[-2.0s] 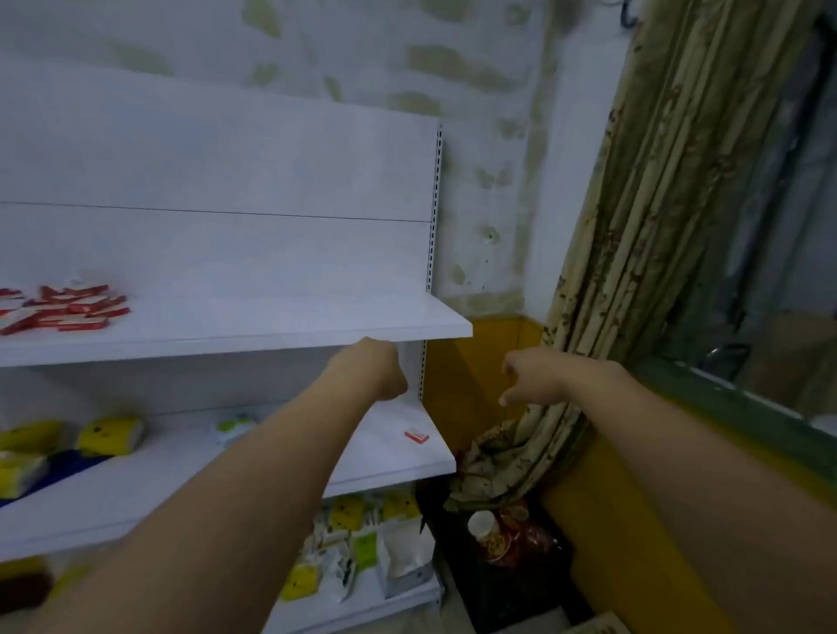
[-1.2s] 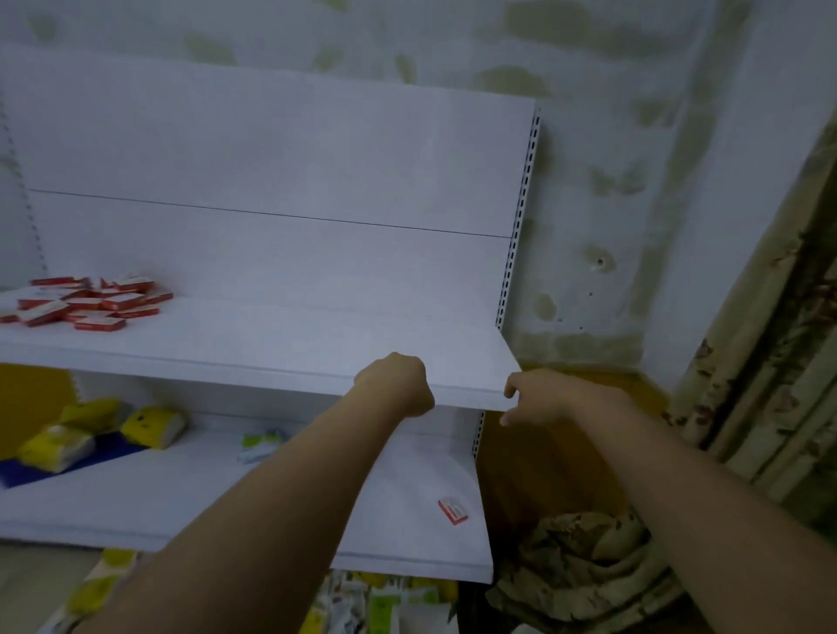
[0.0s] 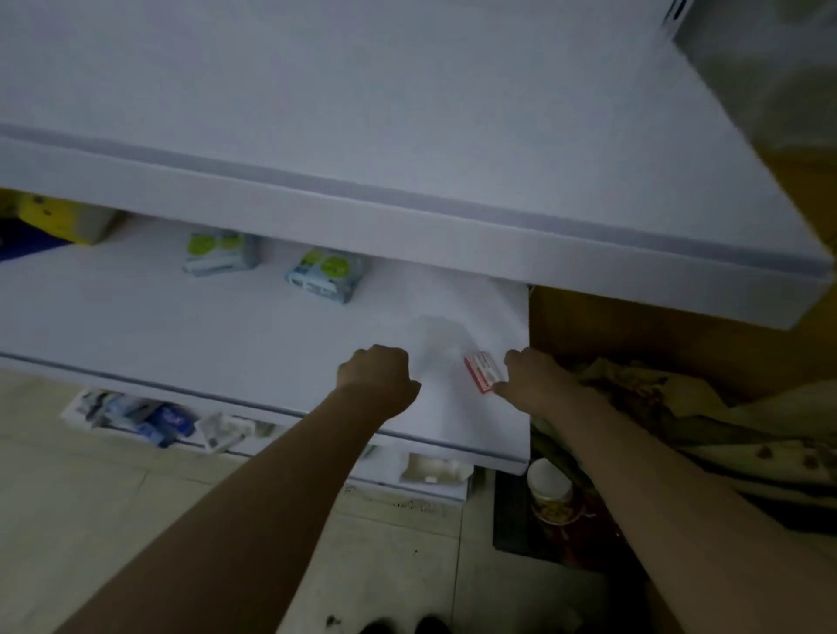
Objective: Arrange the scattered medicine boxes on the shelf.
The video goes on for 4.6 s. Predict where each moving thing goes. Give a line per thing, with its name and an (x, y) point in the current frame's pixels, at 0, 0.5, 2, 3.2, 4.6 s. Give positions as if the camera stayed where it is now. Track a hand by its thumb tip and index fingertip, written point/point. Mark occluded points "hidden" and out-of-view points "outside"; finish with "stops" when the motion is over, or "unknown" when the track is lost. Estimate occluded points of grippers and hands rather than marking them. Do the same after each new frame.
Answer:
small red and white box with bordered label: (484, 371) (482, 368) outside outside outside
right hand: (487, 383)/(508, 366) (470, 380)/(499, 364) outside outside outside

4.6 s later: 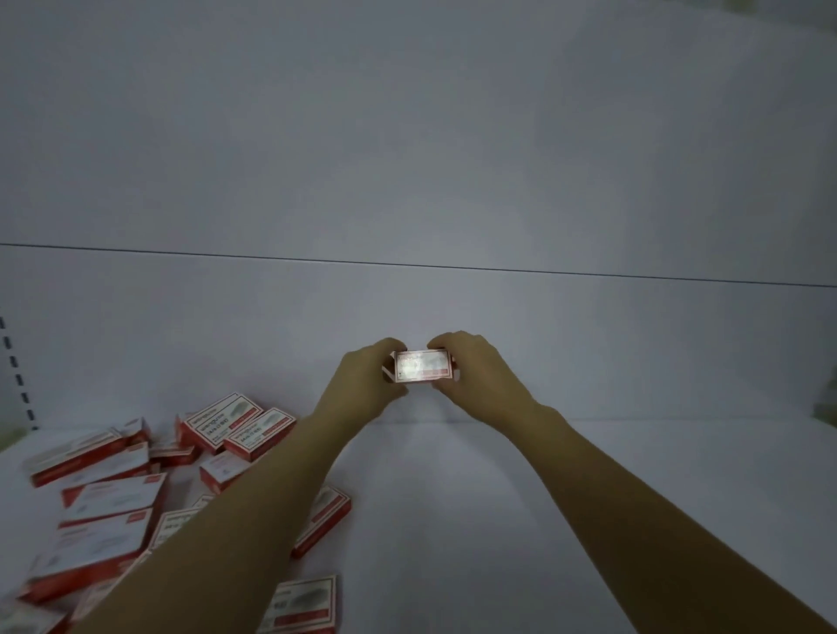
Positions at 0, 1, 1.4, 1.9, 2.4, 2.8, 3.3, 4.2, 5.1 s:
small red and white box with bordered label: (422, 366) (415, 370) (411, 384) (415, 376) (409, 373) (422, 378) (418, 359) (407, 406) (405, 425)
left hand: (404, 389)/(406, 352) (391, 354)/(398, 371) (390, 361)/(396, 387) (415, 410)/(415, 378) (403, 403)/(394, 365) (425, 398)/(415, 354) (406, 374)/(395, 341) (390, 418)/(384, 396) (362, 407)/(358, 392)
right hand: (427, 371)/(428, 345) (439, 357)/(421, 368) (434, 366)/(415, 380) (412, 381)/(412, 346) (427, 381)/(425, 348) (427, 405)/(433, 373) (434, 367)/(444, 343) (424, 415)/(424, 388) (426, 429)/(425, 409)

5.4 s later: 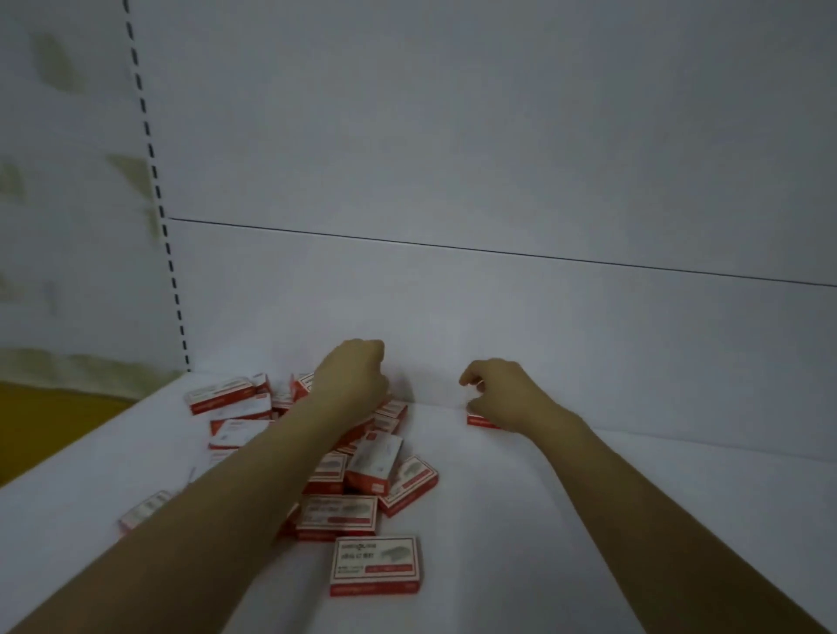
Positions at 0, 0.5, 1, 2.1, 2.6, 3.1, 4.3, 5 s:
small red and white box with bordered label: (359, 398) (354, 398) (427, 389) (542, 382) (543, 398) (549, 401) (550, 398) (540, 383)
left hand: (375, 371)/(374, 358) (277, 383)/(277, 369) (342, 375)/(345, 361) (519, 396)/(512, 372) (519, 370)/(510, 412) (527, 386)/(523, 419) (533, 415)/(522, 377) (511, 391)/(499, 348)
right hand: (475, 400)/(460, 375) (353, 397)/(348, 373) (437, 397)/(434, 372) (558, 401)/(554, 366) (562, 378)/(539, 396) (571, 380)/(549, 393) (542, 417)/(550, 390) (550, 398)/(548, 363)

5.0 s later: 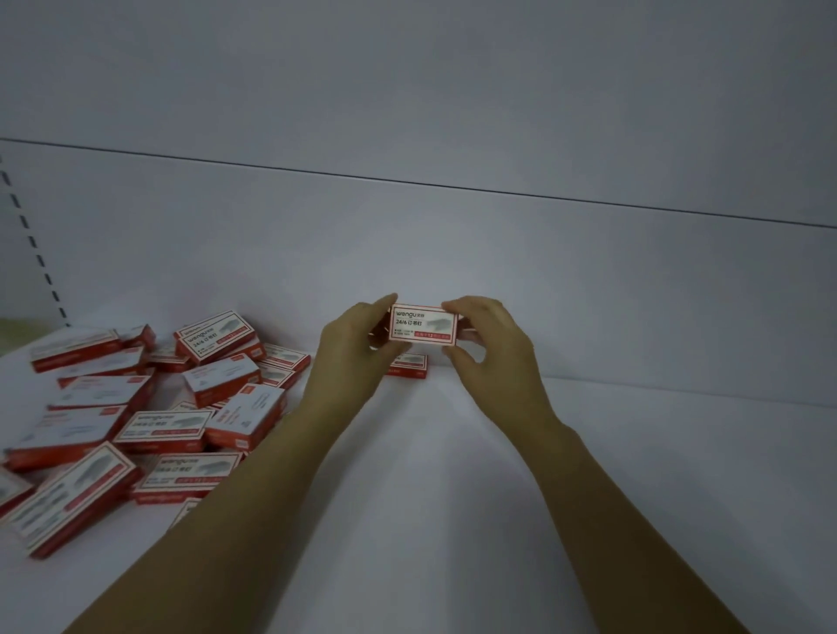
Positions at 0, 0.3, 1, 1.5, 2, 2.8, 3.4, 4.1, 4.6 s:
small red and white box with bordered label: (424, 325) (421, 339) (440, 355) (456, 366) (451, 366) (499, 379) stops
white box with red sides and red corner logo: (245, 414) (245, 414) (245, 414) (245, 414) (245, 414) (245, 414) (267, 390) (445, 343) (487, 360)
left hand: (406, 337)/(396, 290) (409, 333)/(404, 342) (408, 360)/(410, 337) (368, 364)/(371, 363) (369, 369)/(380, 375) (154, 360)/(173, 342) (91, 393)/(119, 362) (421, 369)/(416, 309) (462, 313)/(457, 362)
right hand: (446, 342)/(444, 305) (447, 332)/(439, 339) (462, 368)/(458, 336) (478, 379)/(474, 357) (475, 376)/(466, 363) (325, 380)/(269, 356) (278, 405)/(256, 363) (464, 369)/(454, 311) (513, 323)/(498, 370)

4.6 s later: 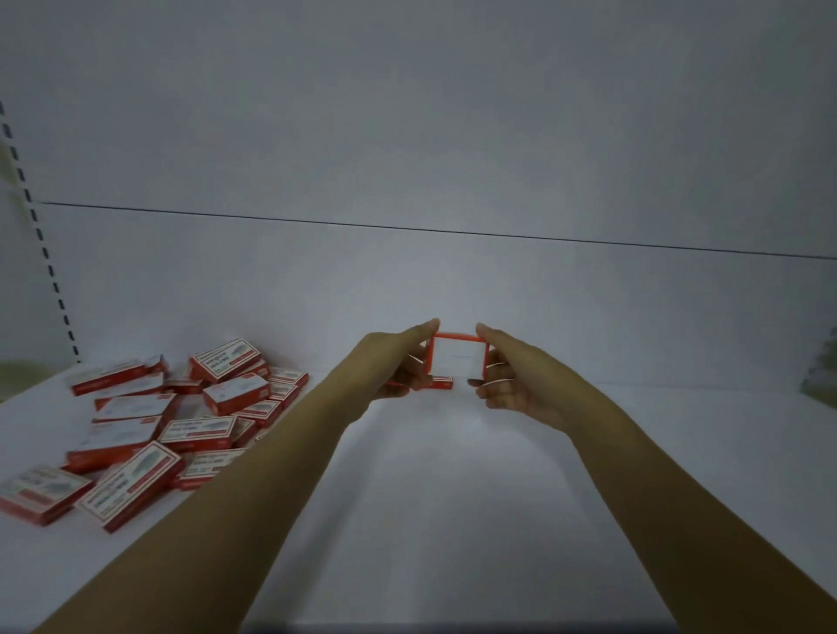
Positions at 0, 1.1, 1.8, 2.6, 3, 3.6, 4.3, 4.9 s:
white box with red sides and red corner logo: (456, 357) (461, 358) (491, 354) (624, 433) (587, 402) (539, 386) (559, 385) (559, 385)
left hand: (435, 322)/(434, 361) (455, 376)/(439, 334) (472, 367)/(465, 331) (550, 414)/(534, 391) (550, 391)/(534, 382) (514, 385)/(500, 374) (391, 398)/(371, 384) (169, 393)/(157, 379)
right hand: (473, 327)/(466, 365) (476, 374)/(474, 335) (508, 370)/(505, 324) (644, 445)/(637, 402) (621, 405)/(609, 391) (573, 381)/(558, 370) (467, 382)/(454, 363) (274, 387)/(264, 377)

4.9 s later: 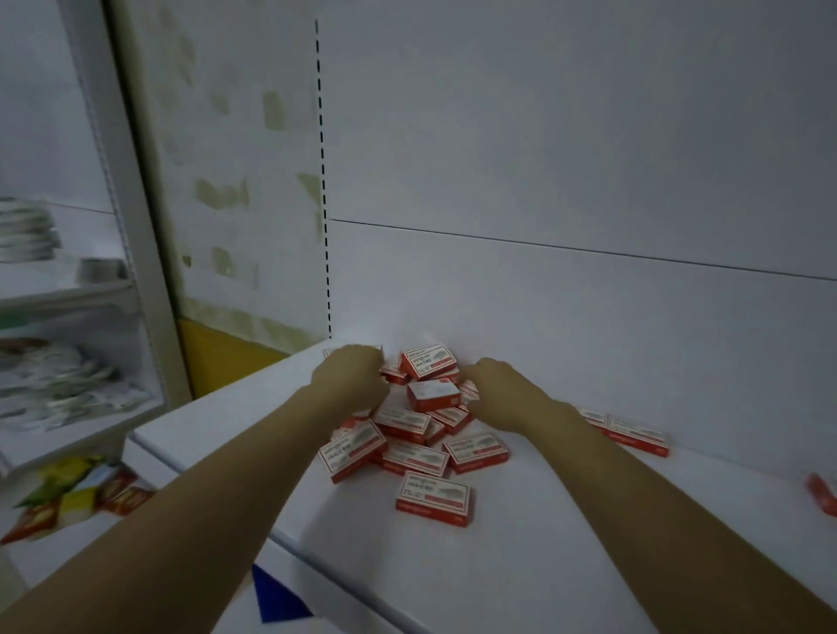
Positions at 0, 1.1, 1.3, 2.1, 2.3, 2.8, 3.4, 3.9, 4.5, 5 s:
white box with red sides and red corner logo: (433, 393) (600, 385) (633, 403) (642, 423) (643, 438) (647, 417) (638, 418) (654, 430) (657, 398) (651, 418)
left hand: (384, 381)/(377, 367) (573, 400)/(578, 359) (600, 406)/(609, 366) (631, 384)/(622, 411) (632, 396)/(620, 439) (638, 451)/(636, 421) (637, 449)/(633, 406) (672, 460)/(679, 403) (625, 413)/(636, 368) (633, 434)/(627, 384)
right hand: (463, 398)/(455, 386) (615, 402)/(607, 359) (664, 422)/(655, 380) (676, 404)/(655, 427) (677, 412)/(656, 447) (651, 433)/(657, 377) (639, 432)/(651, 388) (635, 466)/(647, 425) (668, 419)/(704, 382) (664, 436)/(677, 393)

